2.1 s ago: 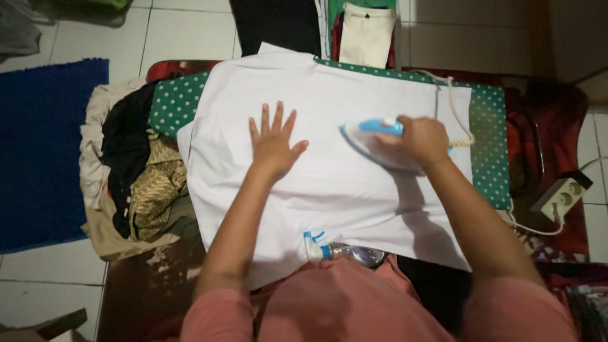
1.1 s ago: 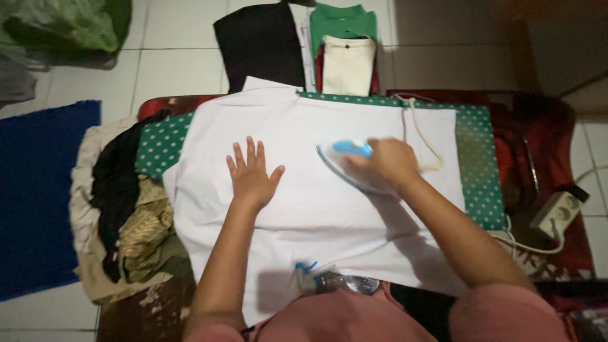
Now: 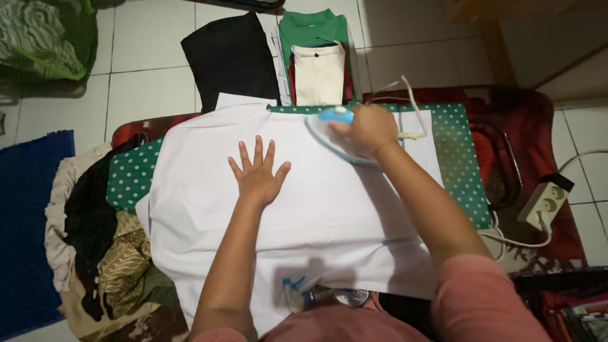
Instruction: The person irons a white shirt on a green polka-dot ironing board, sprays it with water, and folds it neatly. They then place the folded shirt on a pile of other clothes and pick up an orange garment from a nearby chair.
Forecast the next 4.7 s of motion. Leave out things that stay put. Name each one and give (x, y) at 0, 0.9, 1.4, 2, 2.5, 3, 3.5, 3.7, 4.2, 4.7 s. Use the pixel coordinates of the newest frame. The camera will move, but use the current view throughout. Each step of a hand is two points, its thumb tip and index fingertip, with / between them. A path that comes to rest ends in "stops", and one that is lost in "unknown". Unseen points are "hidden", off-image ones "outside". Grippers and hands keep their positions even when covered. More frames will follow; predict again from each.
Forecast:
blue and white iron: (344, 133) (393, 190) (384, 218) (300, 230) (297, 237) (196, 218) (214, 163) (240, 162) (338, 179) (439, 144)
left hand: (289, 165)/(271, 142) (282, 162)/(266, 140) (269, 181)/(256, 154) (243, 183)/(236, 160) (195, 172)/(199, 156) (173, 185)/(169, 167) (225, 166)/(213, 148) (252, 148)/(240, 128) (272, 152)/(259, 128) (275, 159)/(262, 136)
right hand: (329, 128)/(355, 124) (376, 186)/(393, 168) (379, 208)/(400, 192) (303, 211)/(328, 194) (320, 212)/(342, 195) (221, 190)/(249, 174) (236, 138)/(264, 131) (275, 142)/(303, 129) (344, 173)/(370, 167) (409, 130)/(435, 137)

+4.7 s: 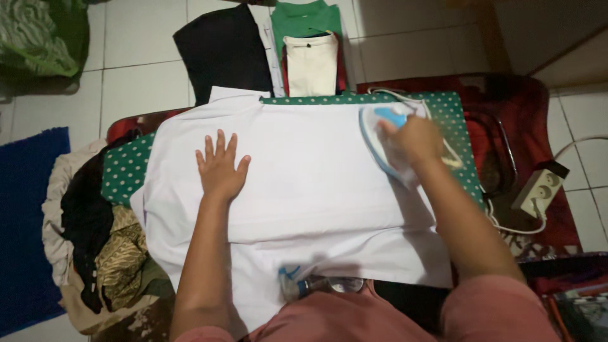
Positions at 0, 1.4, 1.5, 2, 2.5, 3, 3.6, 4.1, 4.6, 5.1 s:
blue and white iron: (392, 140) (496, 152) (495, 147) (508, 136) stops
white shirt: (290, 195) (290, 195) (290, 195) (313, 186) (322, 177) (310, 132) (304, 125) (300, 120) stops
left hand: (248, 159)/(233, 135) (237, 154)/(222, 135) (211, 151)/(197, 135) (178, 141)/(166, 139) (165, 109)/(163, 99) (158, 54)/(147, 45) (191, 163)/(173, 167) (176, 162)/(162, 167) (169, 143)/(155, 140) (350, 97)/(338, 85)
right hand: (381, 124)/(409, 130) (493, 130)/(519, 140) (494, 126)/(530, 126) (420, 130)/(430, 126) (439, 92)/(442, 91) (444, 49)/(451, 38) (428, 150)/(441, 152) (426, 146)/(442, 138) (415, 108)/(427, 98) (401, 103)/(403, 99)

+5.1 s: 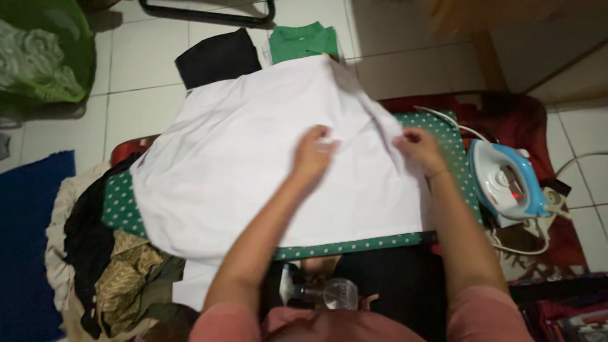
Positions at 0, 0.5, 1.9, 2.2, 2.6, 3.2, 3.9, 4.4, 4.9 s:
white shirt: (280, 166) (269, 173) (287, 171) (288, 167) (288, 167) (293, 171) (289, 175) (278, 180) (271, 188)
left hand: (339, 141)/(327, 128) (355, 150)/(345, 136) (279, 159)/(273, 147) (277, 169)/(268, 156) (277, 170)/(269, 155) (265, 179)/(256, 158) (342, 180)/(343, 157) (384, 166)/(376, 161) (367, 162)/(366, 168)
right hand: (395, 141)/(398, 137) (376, 121)/(383, 115) (406, 145)/(407, 147) (402, 143)/(402, 144) (411, 144)/(416, 140) (412, 149)/(422, 148) (411, 150)/(405, 152) (412, 141)/(383, 161) (411, 151)/(382, 163)

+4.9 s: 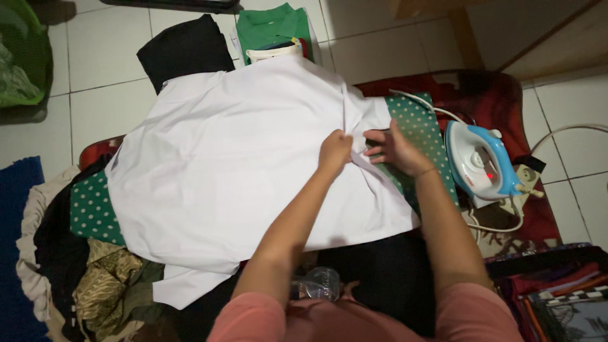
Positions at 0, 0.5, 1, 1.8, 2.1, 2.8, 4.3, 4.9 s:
white shirt: (252, 166) (255, 164) (255, 166) (251, 169) (250, 165) (256, 160) (282, 161) (280, 158)
left hand: (349, 135)/(349, 141) (342, 139)/(351, 142) (301, 139)/(310, 138) (327, 138)/(333, 139) (337, 134)/(339, 135) (381, 128)/(382, 122) (291, 191)/(285, 169) (264, 188)/(254, 166)
right hand: (394, 121)/(366, 136) (360, 151)/(363, 148) (397, 124)/(388, 139) (373, 152)/(379, 147) (411, 128)/(416, 131) (400, 126)/(406, 128) (423, 200)/(430, 194) (421, 157)/(416, 159)

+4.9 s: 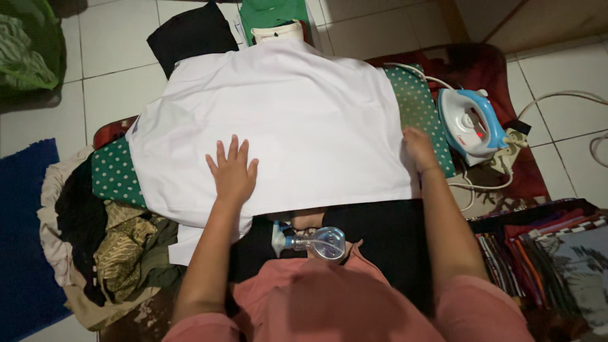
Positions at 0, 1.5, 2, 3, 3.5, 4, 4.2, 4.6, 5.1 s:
white shirt: (271, 135) (273, 138) (270, 129) (278, 137) (271, 129) (262, 108) (273, 111) (274, 128) (281, 136)
left hand: (256, 162)/(245, 142) (257, 165)/(245, 145) (159, 142)/(121, 142) (141, 128)/(124, 132) (142, 135)/(125, 137) (152, 152)/(136, 156) (155, 160)/(144, 160) (160, 149)/(134, 138) (259, 133)/(245, 109)
right hand: (405, 133)/(400, 135) (399, 99)/(400, 100) (390, 101)/(398, 105) (404, 109)/(406, 110) (395, 106)/(408, 106) (400, 132)/(414, 142) (407, 137)/(420, 142) (409, 119)/(422, 115) (350, 112)/(365, 91)

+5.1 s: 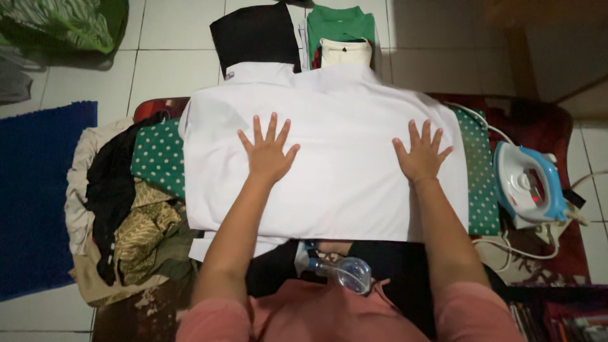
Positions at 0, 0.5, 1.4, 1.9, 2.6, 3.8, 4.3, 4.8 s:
blue and white iron: (528, 183) (528, 183) (528, 183) (528, 183) (528, 183) (528, 183) (555, 164) (562, 144)
white shirt: (323, 157) (319, 150) (338, 149) stops
clear spray bottle with blue nozzle: (339, 272) (339, 272) (317, 242) (326, 227) (418, 240) (369, 272) stops
left hand: (298, 147)/(288, 121) (284, 154)/(276, 128) (194, 166)/(181, 153) (197, 165)/(187, 151) (245, 149)/(235, 132) (328, 151)/(320, 131) (383, 151)/(379, 127) (280, 127)/(269, 109)
right hand: (393, 142)/(412, 122) (397, 165)/(409, 144) (315, 208)/(314, 202) (324, 178)/(324, 176) (422, 190)/(418, 186) (456, 165)/(465, 156) (511, 144)/(543, 141) (530, 127)/(563, 132)

